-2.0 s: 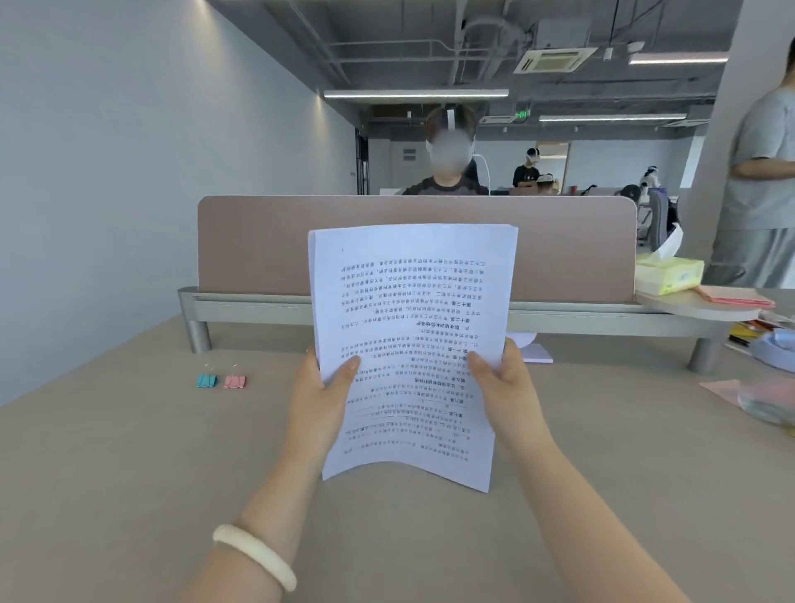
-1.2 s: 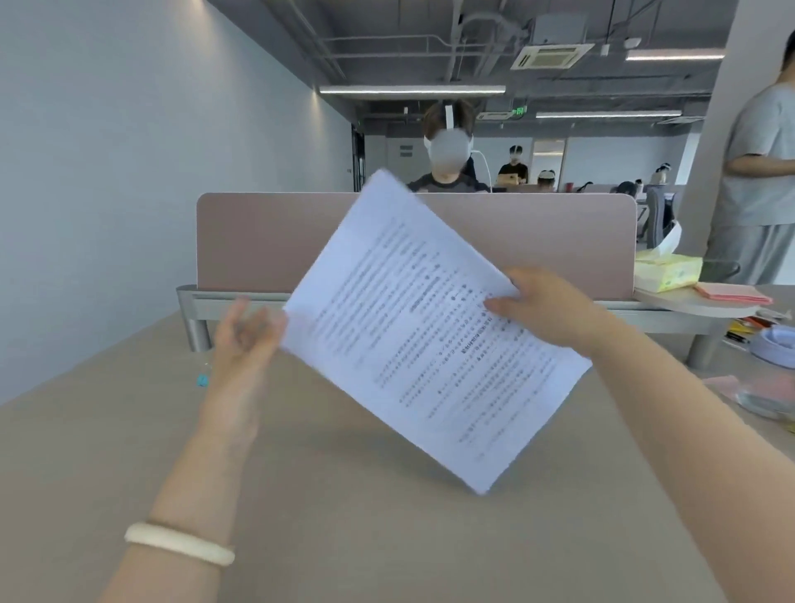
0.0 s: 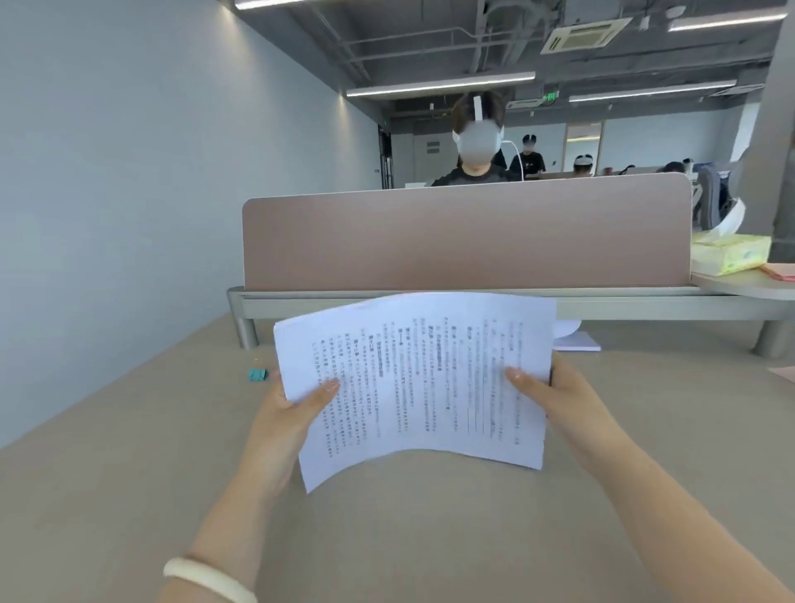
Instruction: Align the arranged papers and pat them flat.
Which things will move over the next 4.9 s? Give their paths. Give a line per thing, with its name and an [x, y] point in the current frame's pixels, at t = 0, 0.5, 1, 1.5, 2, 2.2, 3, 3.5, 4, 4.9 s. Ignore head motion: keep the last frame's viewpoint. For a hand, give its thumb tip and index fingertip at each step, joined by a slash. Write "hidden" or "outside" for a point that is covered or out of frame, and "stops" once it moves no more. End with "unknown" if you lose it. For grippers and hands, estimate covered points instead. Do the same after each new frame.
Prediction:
stack of printed white papers: [420, 377] [423, 375] [436, 333] [438, 379] [436, 350] [431, 340] [421, 357] [447, 444] [413, 382] [420, 400]
left hand: [344, 378]/[340, 358] [348, 399]/[343, 377] [321, 344]/[256, 295] [376, 360]/[374, 334] [383, 360]/[382, 341] [369, 358]/[367, 336] [362, 374]/[345, 359] [343, 397]/[347, 367] [311, 369]/[315, 350] [305, 410]/[307, 388]
right hand: [505, 366]/[498, 348] [503, 400]/[498, 382] [505, 248]/[503, 244] [513, 306]/[520, 294] [495, 363]/[497, 341] [497, 356]/[495, 339] [506, 355]/[494, 339] [472, 344]/[476, 341] [543, 328]/[516, 319] [527, 368]/[519, 358]

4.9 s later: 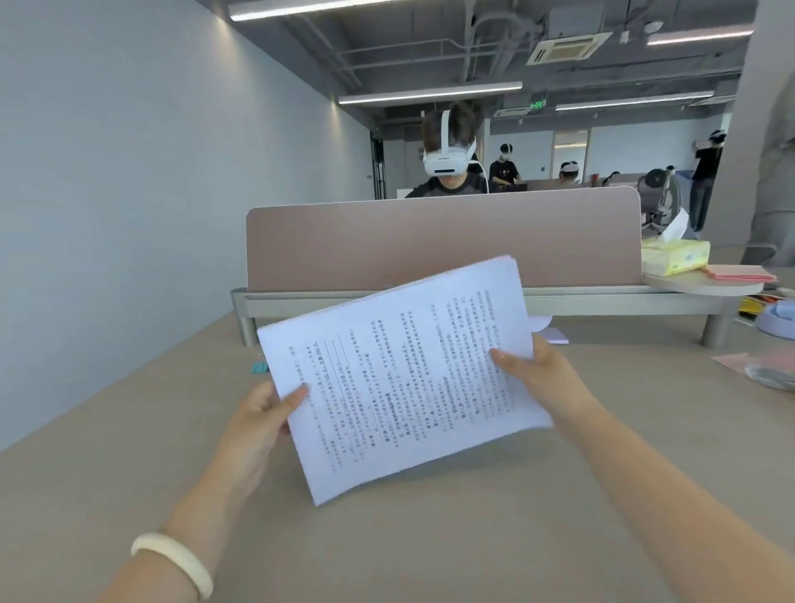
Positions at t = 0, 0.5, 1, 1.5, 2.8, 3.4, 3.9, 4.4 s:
stack of printed white papers: [404, 375] [408, 369] [393, 368] [393, 346] [371, 401] [374, 397] [379, 375] [371, 344]
left hand: [309, 385]/[310, 369] [362, 344]/[365, 327] [356, 352]/[353, 336] [345, 330]/[347, 319] [295, 369]/[297, 360] [298, 404]/[299, 394] [343, 342]/[339, 331] [325, 322]/[325, 307]
right hand: [490, 348]/[483, 340] [413, 270]/[434, 256] [453, 296]/[439, 290] [447, 295]/[439, 283] [476, 341]/[464, 334] [449, 397]/[444, 387] [377, 286]/[387, 269] [425, 296]/[415, 278]

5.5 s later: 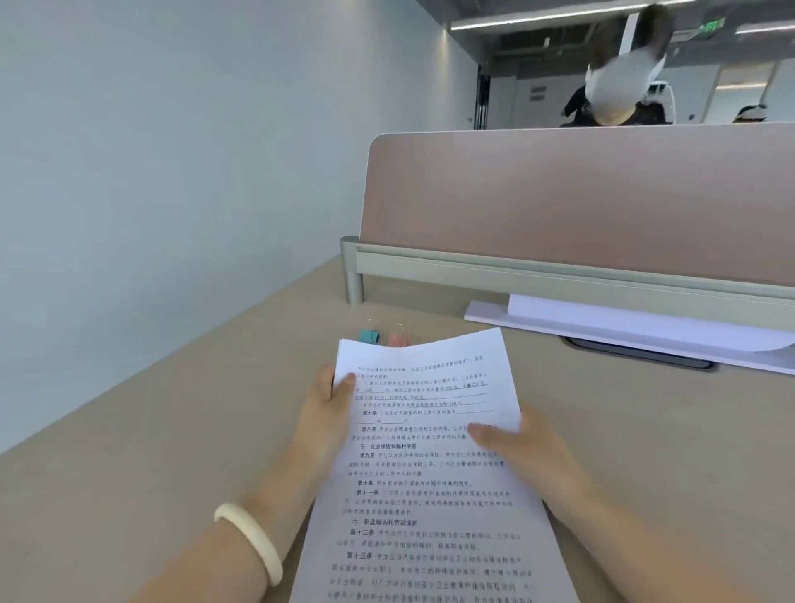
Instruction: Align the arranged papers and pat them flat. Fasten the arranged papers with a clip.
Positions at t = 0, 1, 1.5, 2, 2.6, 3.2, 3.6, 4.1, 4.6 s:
stack of printed white papers: [429, 466] [407, 465] [395, 458] [414, 469] [411, 466] [411, 460] [411, 461] [360, 468] [343, 463]
teal binder clip: [368, 336] [368, 336] [364, 335] [370, 359] [376, 354] [372, 368] [377, 369] [323, 360] [290, 378]
left hand: [347, 371]/[354, 372] [336, 374]/[327, 393] [337, 376]/[326, 393] [342, 376]/[339, 396] [346, 375]/[334, 393] [346, 372]/[342, 390] [350, 371]/[347, 392] [298, 368]/[302, 384] [380, 357]/[374, 374]
right hand: [471, 426]/[459, 414] [411, 319]/[411, 313] [357, 325]/[362, 333] [372, 350]/[362, 347] [375, 345]/[376, 337] [361, 362]/[357, 354] [365, 356]/[368, 369] [442, 394]/[443, 395] [408, 381]/[402, 385]

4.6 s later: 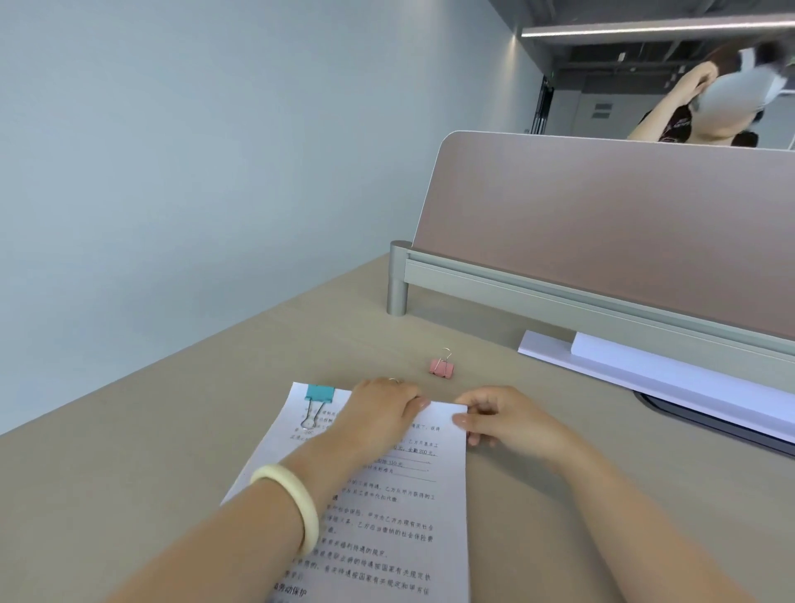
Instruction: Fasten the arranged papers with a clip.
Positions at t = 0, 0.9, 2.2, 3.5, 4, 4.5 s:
stack of printed white papers: [366, 507] [369, 511] [367, 501] outside [379, 460] [374, 424]
teal binder clip: [319, 394] [318, 394] [311, 386] [261, 593] [363, 418] [369, 376]
pink binder clip: [441, 368] [444, 388] [434, 395] [440, 491] [471, 404] [463, 374]
left hand: [424, 386]/[413, 403] [418, 388]/[413, 392] [397, 380]/[402, 387] outside/[274, 548] [279, 569]/[303, 436] [284, 498]/[301, 404]
right hand: [453, 421]/[447, 425] [441, 380]/[442, 369] [453, 336]/[419, 378] outside/[372, 590] [357, 585]/[380, 487] [347, 527]/[372, 448]

